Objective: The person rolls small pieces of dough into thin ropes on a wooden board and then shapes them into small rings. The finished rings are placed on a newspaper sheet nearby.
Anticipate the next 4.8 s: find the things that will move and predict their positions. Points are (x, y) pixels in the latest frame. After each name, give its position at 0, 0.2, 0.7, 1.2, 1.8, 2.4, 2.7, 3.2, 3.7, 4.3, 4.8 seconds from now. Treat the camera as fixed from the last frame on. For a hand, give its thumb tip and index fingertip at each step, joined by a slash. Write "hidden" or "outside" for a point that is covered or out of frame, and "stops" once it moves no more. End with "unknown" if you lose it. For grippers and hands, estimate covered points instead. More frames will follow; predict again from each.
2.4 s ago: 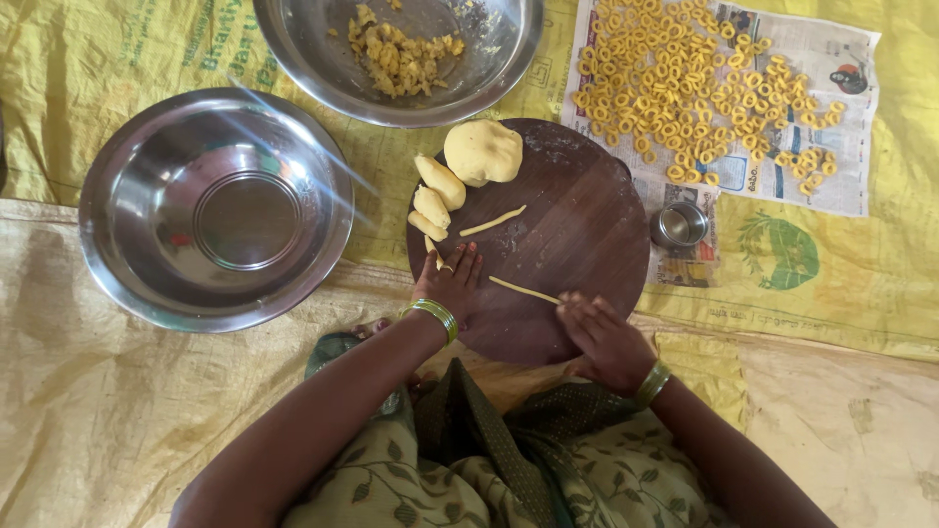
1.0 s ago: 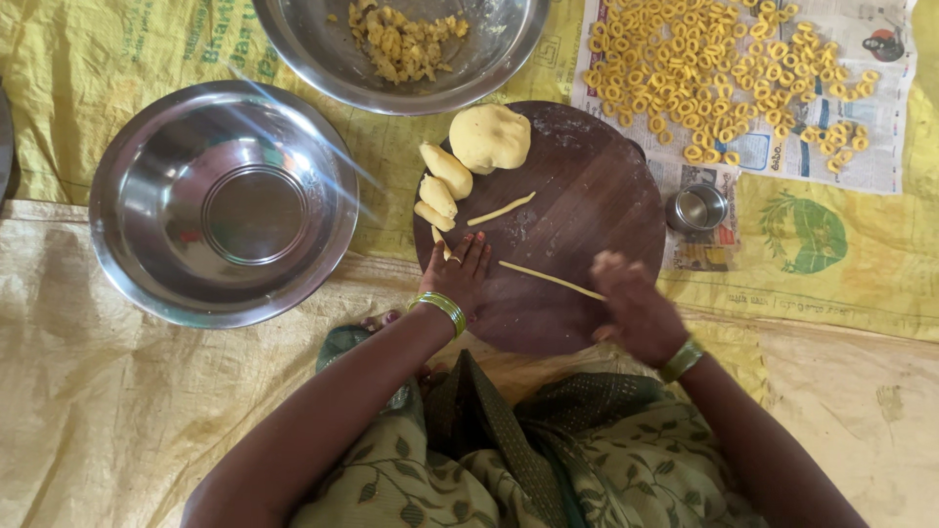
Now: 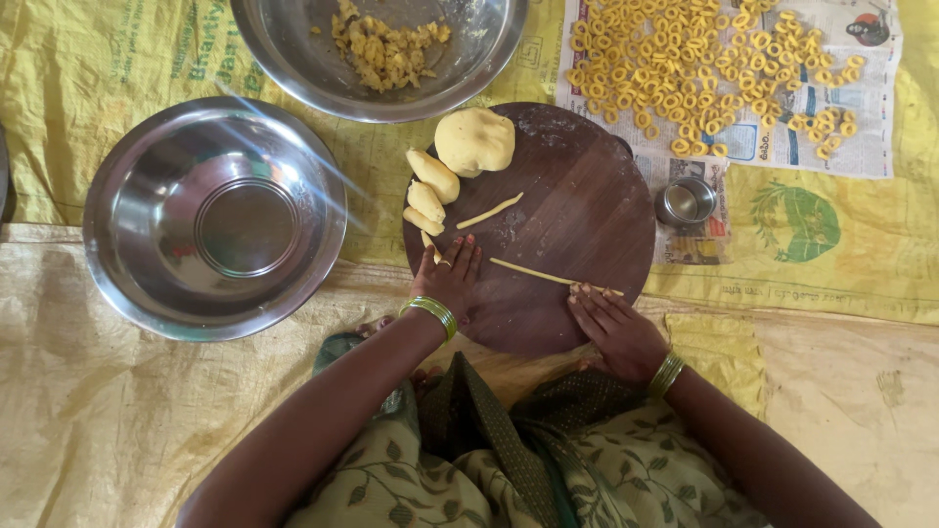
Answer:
long thin dough rope: (556, 279) (554, 255) (559, 284) (558, 250) (557, 283) (552, 281) (562, 257) (567, 248) (567, 244) (566, 266) (572, 240)
right hand: (574, 360)/(573, 295) (582, 316)/(588, 254) (584, 374)/(585, 303) (592, 315)/(598, 253) (602, 370)/(605, 302) (592, 363)/(592, 298) (602, 310)/(610, 251) (608, 315)/(618, 255) (612, 298)/(620, 239) (638, 334)/(653, 271) (617, 296)/(628, 238)

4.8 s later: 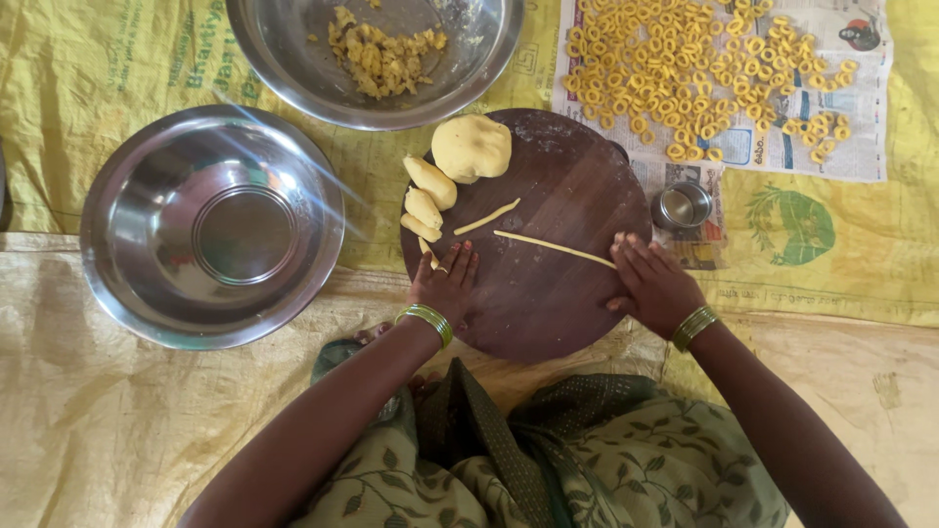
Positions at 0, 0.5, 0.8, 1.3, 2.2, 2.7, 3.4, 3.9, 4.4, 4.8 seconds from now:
long thin dough rope: (560, 248) (558, 251) (566, 241) (557, 261) (546, 269) (580, 279) (605, 202) (647, 165) (662, 207) (576, 211)
left hand: (462, 332)/(474, 253) (464, 329)/(473, 252) (465, 326)/(475, 250) (462, 326)/(472, 248) (469, 319)/(476, 250) (474, 281)/(481, 249) (393, 305)/(391, 243) (685, 280)/(705, 162) (589, 200)/(570, 175) (548, 177)/(562, 196)
right hand: (607, 304)/(616, 246) (607, 303)/(617, 245) (631, 272)/(646, 215) (611, 343)/(619, 282) (563, 280)/(561, 268) (517, 259)/(517, 254) (655, 170)/(658, 149) (711, 106)/(724, 73) (703, 156)/(713, 132) (606, 203)/(605, 196)

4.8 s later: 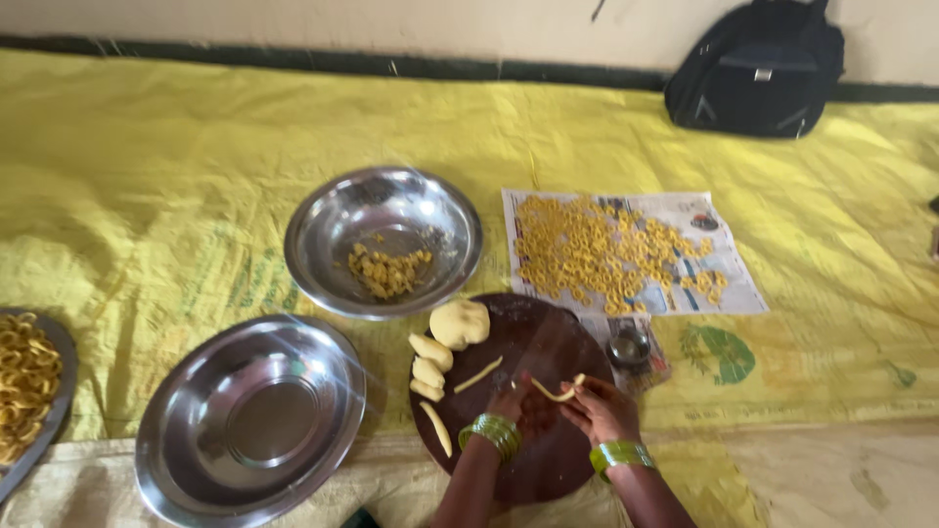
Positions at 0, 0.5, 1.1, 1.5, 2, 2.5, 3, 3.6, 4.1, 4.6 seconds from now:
left hand: (526, 371)/(542, 387) (544, 390)/(545, 383) (545, 394)/(540, 395) (548, 390)/(545, 380) (549, 389)/(541, 383) (548, 387)/(538, 375) (547, 401)/(542, 367) (547, 403)/(540, 373) (550, 398)/(544, 383) (550, 411)/(542, 370)
right hand: (579, 386)/(577, 380) (569, 400)/(565, 395) (567, 395)/(562, 390) (566, 392)/(559, 383) (572, 391)/(563, 388) (563, 406)/(563, 390) (560, 406)/(555, 395) (565, 404)/(564, 394) (561, 405)/(558, 397) (563, 415)/(548, 392)

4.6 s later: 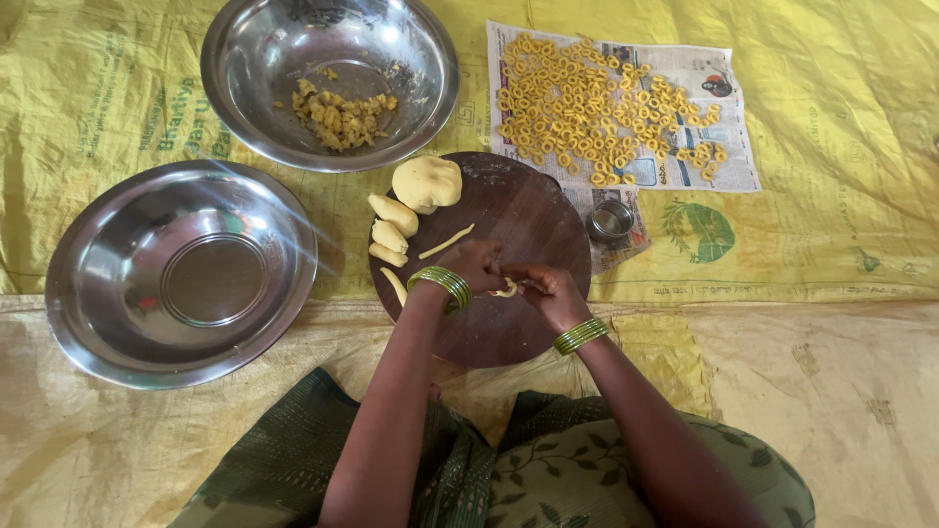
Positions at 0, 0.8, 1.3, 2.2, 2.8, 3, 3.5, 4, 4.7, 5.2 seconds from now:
long thin dough rope: (506, 290) (513, 297) (518, 287) (519, 286) (516, 286) (513, 290) (512, 289) (516, 286) (523, 281) (532, 282)
left hand: (505, 288)/(500, 246) (492, 276)/(486, 244) (513, 258)/(507, 236) (516, 275)/(520, 245) (511, 275)/(514, 240) (512, 282)/(502, 237) (513, 272)/(501, 230) (520, 265)/(510, 224) (538, 255)/(522, 253) (542, 255)/(531, 227)
right hand: (518, 293)/(504, 269) (539, 287)/(524, 270) (529, 269)/(530, 247) (546, 265)/(539, 239) (534, 279)/(528, 261) (530, 280)/(527, 261) (527, 281)/(524, 256) (537, 272)/(536, 255) (555, 268)/(551, 251) (553, 270)/(549, 254)

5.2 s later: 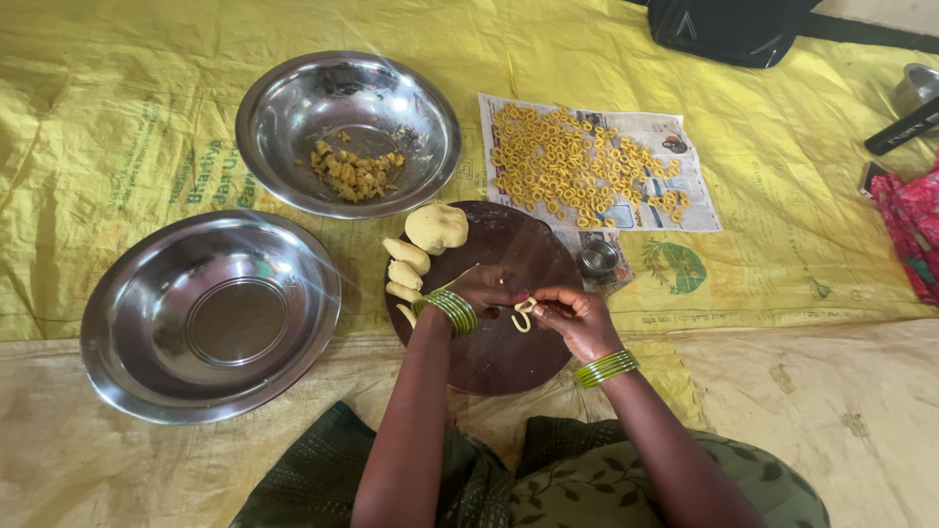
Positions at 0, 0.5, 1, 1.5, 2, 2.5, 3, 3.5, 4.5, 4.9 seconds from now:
long thin dough rope: (521, 323) (518, 324) (499, 324) (498, 317) (514, 287) (530, 257) (539, 267) (538, 271) (505, 330) (516, 325)
small dough ring: (525, 305) (520, 304) (460, 331) (461, 328) hidden hidden hidden hidden hidden hidden
left hand: (529, 296)/(517, 272) (519, 301)/(516, 293) (454, 322)/(454, 323) (453, 300)/(452, 292) (511, 287)/(522, 283) (527, 247)/(533, 240) (536, 263)/(533, 225) (534, 266)/(531, 225) (509, 304)/(506, 250) (488, 280)/(487, 252)
right hand: (539, 310)/(535, 296) (535, 312)/(528, 303) (534, 333)/(531, 322) (501, 345)/(510, 341) (542, 292)/(540, 281) (562, 276)/(559, 265) (559, 279)/(553, 268) (557, 280)/(549, 270) (511, 329)/(505, 292) (514, 330)/(509, 322)

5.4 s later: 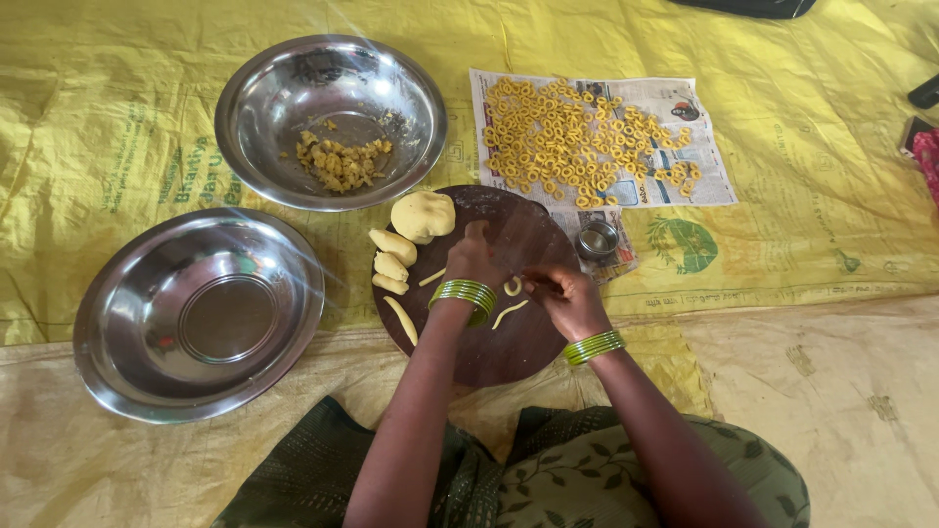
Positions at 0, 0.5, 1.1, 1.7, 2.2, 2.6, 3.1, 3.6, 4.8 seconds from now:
small dough ring: (512, 286) (526, 282) (525, 283) (526, 286) (536, 286) (530, 275) (525, 278) (482, 296) hidden
left hand: (510, 269)/(483, 223) (512, 270)/(493, 231) (511, 269)/(498, 232) (516, 273)/(501, 217) (528, 284)/(513, 218) (522, 279)/(503, 217) (513, 276)/(498, 220) (484, 296)/(452, 247) (444, 284)/(444, 266)
right hand: (528, 288)/(524, 275) (531, 286)/(529, 269) (532, 283)/(530, 273) (534, 285)/(527, 270) (546, 281)/(537, 255) (537, 286)/(532, 267) (537, 287)/(531, 270) (541, 299)/(539, 288) (508, 324)/(498, 314)

